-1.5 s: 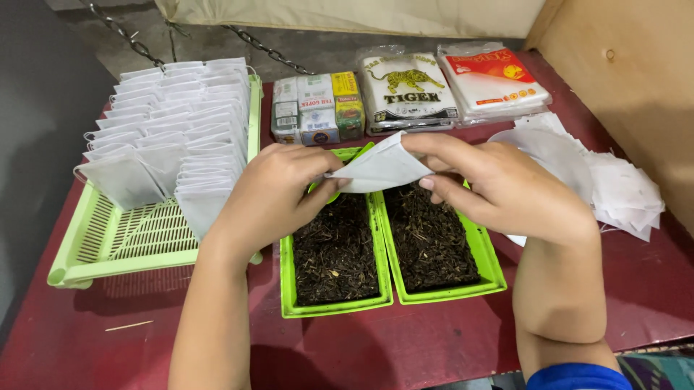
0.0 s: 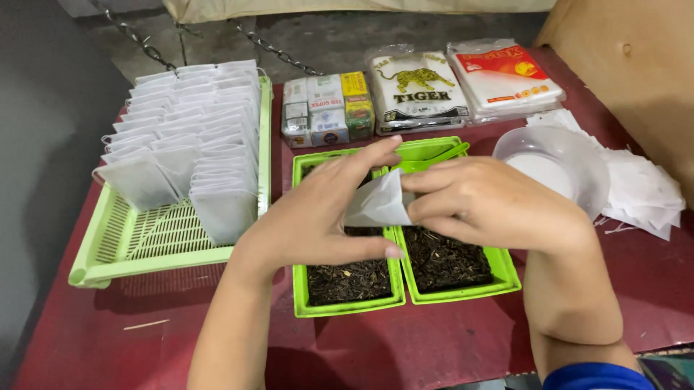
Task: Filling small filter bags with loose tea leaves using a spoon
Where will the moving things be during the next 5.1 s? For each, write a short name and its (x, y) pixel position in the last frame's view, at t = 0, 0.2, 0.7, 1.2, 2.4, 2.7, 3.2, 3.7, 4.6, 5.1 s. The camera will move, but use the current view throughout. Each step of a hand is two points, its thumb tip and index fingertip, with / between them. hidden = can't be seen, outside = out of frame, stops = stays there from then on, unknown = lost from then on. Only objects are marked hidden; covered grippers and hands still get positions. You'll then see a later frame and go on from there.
white filter bag: (380, 203) (379, 206) (381, 193) (326, 159) (303, 169) (316, 172) (314, 170) (319, 171) (311, 171) (330, 176)
green plastic spoon: (351, 179) (351, 179) (351, 179) (351, 179) (356, 204) (357, 202) (359, 209) (365, 210) (386, 180) (381, 153)
left hand: (399, 255)/(399, 140) (404, 246)/(401, 133) (403, 226)/(410, 135) (350, 153)/(314, 108) (331, 171)/(282, 141) (344, 178)/(302, 143) (342, 173)/(300, 141) (344, 176)/(305, 142) (334, 169)/(296, 143) (357, 189)/(327, 148)
right hand: (416, 220)/(422, 225) (411, 223)/(415, 229) (418, 207)/(404, 214) (419, 169)/(394, 148) (378, 198)/(362, 198) (384, 183)/(366, 182) (392, 206)/(377, 209) (389, 198)/(375, 201) (419, 143)/(409, 145) (430, 113)/(419, 115)

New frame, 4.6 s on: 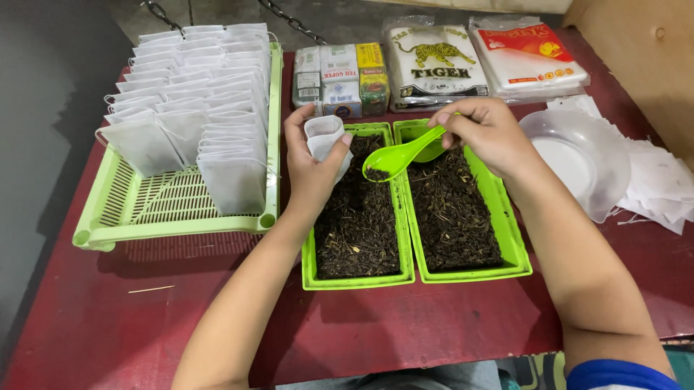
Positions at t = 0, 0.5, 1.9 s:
white filter bag: (326, 141) (345, 147) (335, 139)
green plastic spoon: (403, 154) (402, 125) (410, 161)
left hand: (350, 140)/(312, 110) (372, 162)/(344, 118) (356, 144)/(324, 109)
right hand: (440, 118)/(430, 120) (456, 85)/(445, 87) (443, 138)/(427, 131)

